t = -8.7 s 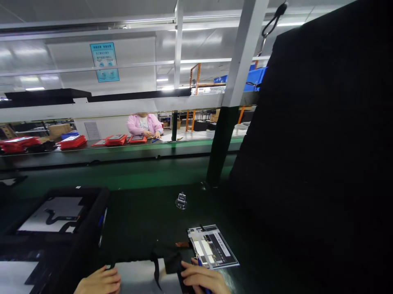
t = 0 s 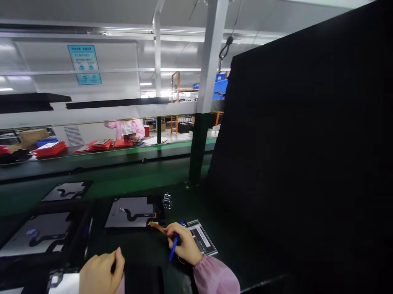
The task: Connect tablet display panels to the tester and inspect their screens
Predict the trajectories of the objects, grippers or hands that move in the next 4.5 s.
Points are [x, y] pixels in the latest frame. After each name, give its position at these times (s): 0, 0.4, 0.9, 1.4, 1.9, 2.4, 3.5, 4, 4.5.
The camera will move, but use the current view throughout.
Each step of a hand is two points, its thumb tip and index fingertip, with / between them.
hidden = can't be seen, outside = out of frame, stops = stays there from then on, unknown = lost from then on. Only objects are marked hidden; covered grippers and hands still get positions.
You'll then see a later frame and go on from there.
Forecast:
blue pen: [176, 242] [184, 241] [172, 247] [168, 250] [172, 244] [174, 249] [197, 234] [175, 205] [177, 204]
tablet display panel: [101, 285] [124, 271] [130, 272] [126, 273] [124, 267] [126, 270] hidden hidden [133, 257]
orange tester flex cable: [158, 227] [153, 232] [146, 239] [135, 243] [141, 226] [142, 231] [161, 225] stops
left hand: [118, 250]/[114, 270] [139, 228]/[137, 243] [120, 278]/[120, 263] [114, 287]/[120, 288] [146, 239]/[144, 244] [148, 249]/[149, 254] unknown
right hand: [171, 241]/[167, 239] [171, 235]/[178, 240] [156, 242]/[166, 246] [148, 243]/[159, 245] [152, 238]/[157, 241] [153, 247]/[158, 247] [186, 226]/[184, 220] [167, 208]/[165, 196] [169, 209]/[167, 196]

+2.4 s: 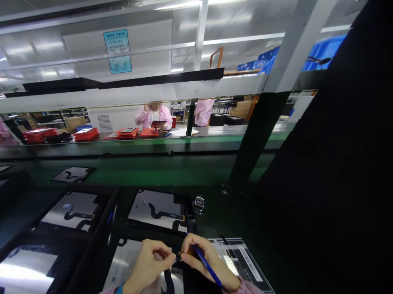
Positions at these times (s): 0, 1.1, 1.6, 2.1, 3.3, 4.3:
blue pen: [208, 267] [242, 255] [208, 207] [210, 207] [235, 257] [202, 240]
tablet display panel: [147, 271] hidden hidden [156, 260] [161, 232] [163, 225]
orange tester flex cable: [181, 256] [219, 263] [219, 263] [219, 263] [219, 263] hidden
right hand: [181, 256]/[186, 256] [224, 241]/[221, 230] [197, 209]/[195, 194] [199, 210]/[197, 195] [225, 242]/[218, 235] [190, 235]/[202, 209]

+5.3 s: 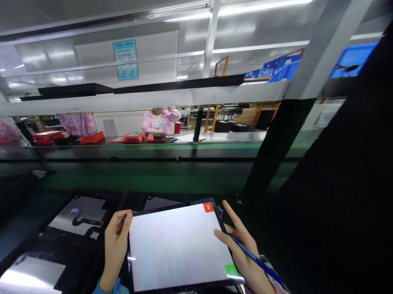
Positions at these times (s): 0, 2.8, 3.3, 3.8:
blue pen: [258, 261] [289, 223] [271, 257] [298, 262]
tablet display panel: [181, 247] hidden [186, 238] [196, 246]
clear protective film: [181, 247] [195, 243] [189, 238] [217, 181]
right hand: [217, 224]/[224, 201] [225, 215]/[229, 215] [241, 216]/[242, 227] [252, 217]/[251, 223]

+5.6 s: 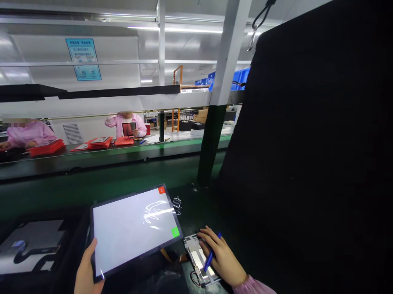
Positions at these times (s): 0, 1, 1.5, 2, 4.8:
blue pen: [211, 253] outside outside outside [193, 259]
tablet display panel: [136, 229] outside outside outside [124, 187]
orange tester flex cable: [166, 255] [166, 255] [166, 255] [166, 255] [182, 244]
left hand: [101, 242]/[103, 236] outside unknown
right hand: [201, 242]/[196, 236] outside [207, 283]/outside [187, 284]/outside [169, 250]/[168, 248]

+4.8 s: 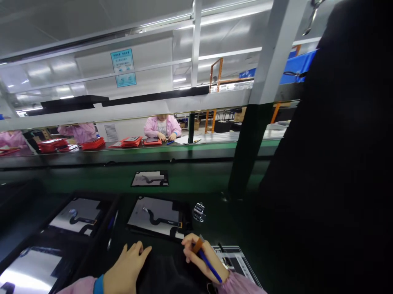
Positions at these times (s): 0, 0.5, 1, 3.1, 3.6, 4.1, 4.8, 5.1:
blue pen: [208, 264] [215, 250] [187, 272] [211, 275] [236, 278] [232, 267] [195, 274] [195, 278]
tablet display panel: [163, 276] hidden hidden [150, 281] [152, 280] [155, 279] [156, 246] [157, 246]
orange tester flex cable: [198, 245] [196, 254] [171, 258] [176, 258] [193, 263] [193, 263] hidden hidden
right hand: [183, 247]/[183, 245] [194, 233]/[187, 232] [165, 276]/[170, 253] [188, 248]/[181, 231] [219, 256]/[217, 242] [217, 249]/[217, 249] [187, 257]/[196, 231] [186, 264]/[197, 234]

